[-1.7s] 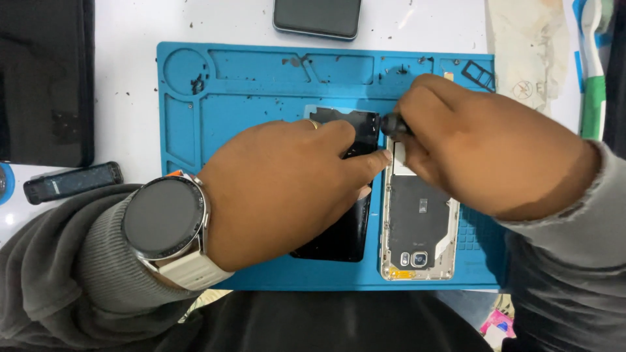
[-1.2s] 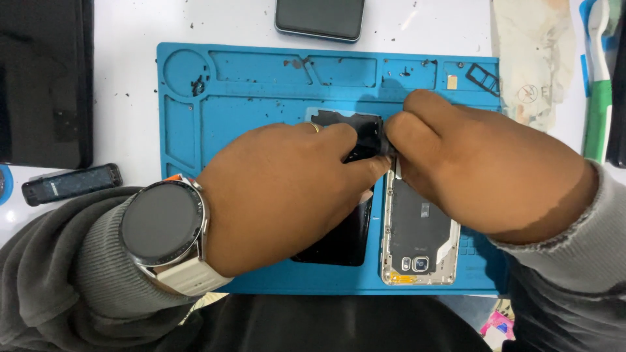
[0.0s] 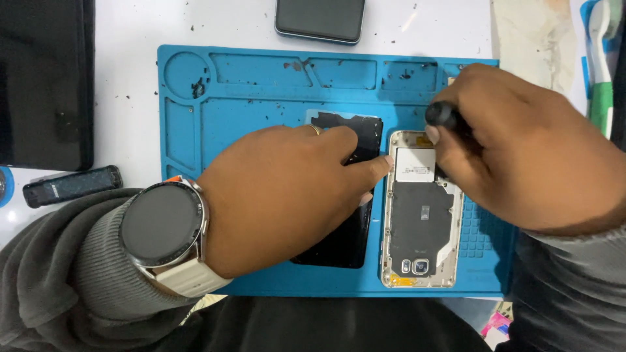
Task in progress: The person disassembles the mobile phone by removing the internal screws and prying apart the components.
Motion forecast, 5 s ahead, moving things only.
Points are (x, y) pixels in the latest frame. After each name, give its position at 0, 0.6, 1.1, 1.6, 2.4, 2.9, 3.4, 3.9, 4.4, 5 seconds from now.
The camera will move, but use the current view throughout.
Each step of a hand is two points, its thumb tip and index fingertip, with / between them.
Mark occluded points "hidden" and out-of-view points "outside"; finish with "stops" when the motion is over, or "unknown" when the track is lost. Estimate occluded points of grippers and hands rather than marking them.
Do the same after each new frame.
black and yellow screwdriver: (450, 121) (402, 152) (389, 147) (416, 135) (399, 142) (395, 169) (551, 121) (521, 147) (494, 160) (476, 152)
left hand: (357, 195)/(375, 168) (345, 189)/(370, 173) (344, 189)/(342, 188) (341, 192)/(372, 174) (326, 133)/(308, 147) (327, 142)/(311, 151) (328, 158)/(307, 177) (327, 172)/(310, 182) (325, 179)/(315, 181) (332, 177)/(318, 179)
right hand: (439, 137)/(442, 114) (417, 158)/(404, 143) (397, 167)/(411, 145) (426, 153)/(424, 134) (419, 153)/(426, 139) (413, 172)/(406, 158) (570, 118)/(550, 107) (518, 156)/(537, 91) (474, 192)/(550, 116) (448, 168)/(460, 129)

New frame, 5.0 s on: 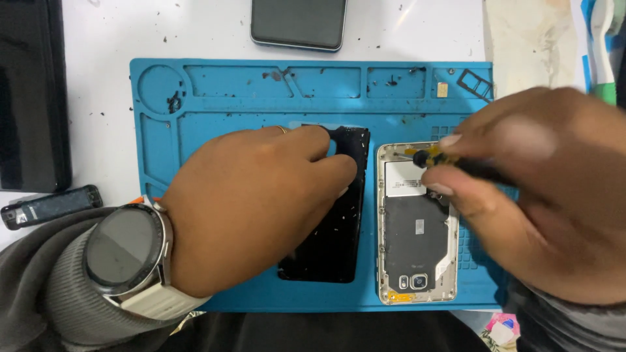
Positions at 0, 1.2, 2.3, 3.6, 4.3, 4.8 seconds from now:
black and yellow screwdriver: (468, 166) (484, 150) (499, 150) (511, 148) (543, 107) (397, 143)
left hand: (323, 189)/(308, 192) (338, 183)/(311, 190) stops
right hand: (438, 183)/(450, 141) (477, 182)/(482, 80) (482, 188)/(570, 98) (516, 196)/(618, 60) (517, 145)/(589, 17) (398, 160)/(404, 78)

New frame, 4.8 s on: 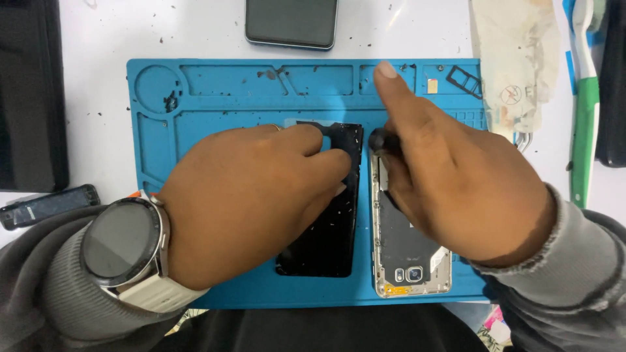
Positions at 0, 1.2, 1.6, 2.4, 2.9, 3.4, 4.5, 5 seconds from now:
black and yellow screwdriver: (385, 141) (402, 156) (459, 148) (417, 158) (398, 204) (549, 122) (477, 155) (477, 147)
left hand: (331, 183)/(303, 188) (312, 173)/(308, 174) (312, 173)/(298, 184) (319, 174)/(302, 182) (313, 177)/(298, 184) (308, 174)/(295, 184) (324, 185)/(301, 194) (325, 188)/(298, 193)
right hand: (388, 157)/(389, 78) (390, 168)/(401, 64) (438, 160)/(434, 141) (433, 165)/(431, 145) (398, 184)/(379, 168) (612, 103)/(545, 77) (458, 185)/(506, 108) (448, 170)/(502, 107)

